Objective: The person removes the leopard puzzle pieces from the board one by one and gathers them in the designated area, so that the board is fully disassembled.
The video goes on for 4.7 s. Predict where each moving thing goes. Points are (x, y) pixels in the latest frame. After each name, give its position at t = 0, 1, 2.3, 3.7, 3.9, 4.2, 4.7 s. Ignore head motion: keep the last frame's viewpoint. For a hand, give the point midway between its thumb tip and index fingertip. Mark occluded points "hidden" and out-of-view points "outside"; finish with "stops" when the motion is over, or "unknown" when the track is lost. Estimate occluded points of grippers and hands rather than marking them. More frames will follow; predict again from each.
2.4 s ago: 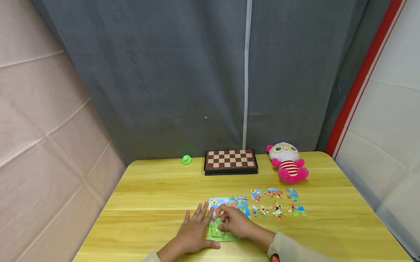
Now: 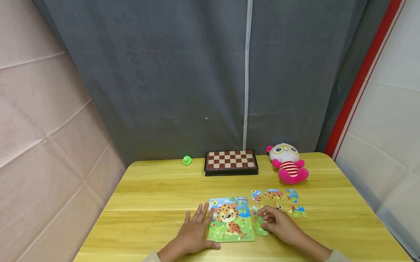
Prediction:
green grass corner puzzle piece: (261, 227) (262, 231) (261, 235) stops
right hand: (259, 223) (260, 228) (251, 224) (227, 232) stops

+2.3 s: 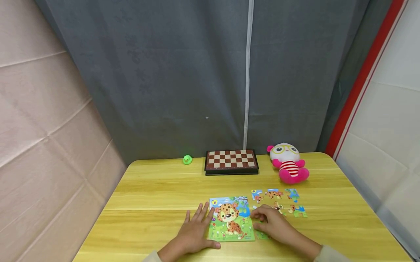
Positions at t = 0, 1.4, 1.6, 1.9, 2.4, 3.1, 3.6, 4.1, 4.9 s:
leopard body puzzle piece: (232, 229) (232, 228) (232, 228) (232, 228) (232, 228) (232, 226) (233, 225) (235, 225) (251, 226)
right hand: (251, 224) (227, 232) (228, 234) (228, 235) (228, 234) (226, 229) (227, 226) (230, 224) (248, 224)

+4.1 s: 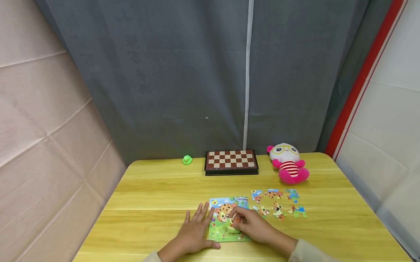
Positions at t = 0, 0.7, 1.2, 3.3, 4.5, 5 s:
leopard body puzzle piece: (235, 225) (251, 226) (267, 225) (282, 230) (282, 234) hidden
right hand: (230, 224) (247, 224) (263, 224) (279, 228) (272, 225) (255, 222)

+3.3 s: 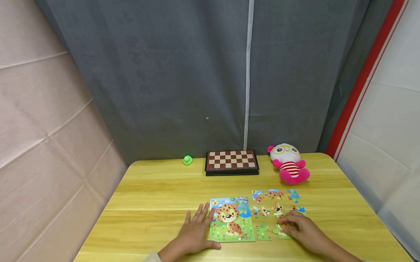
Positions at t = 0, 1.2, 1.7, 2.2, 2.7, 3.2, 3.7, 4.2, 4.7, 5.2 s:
right hand: (279, 229) (273, 225) (255, 223) (241, 224) (237, 228) (238, 233) (238, 233) (238, 230) (239, 229) (247, 225)

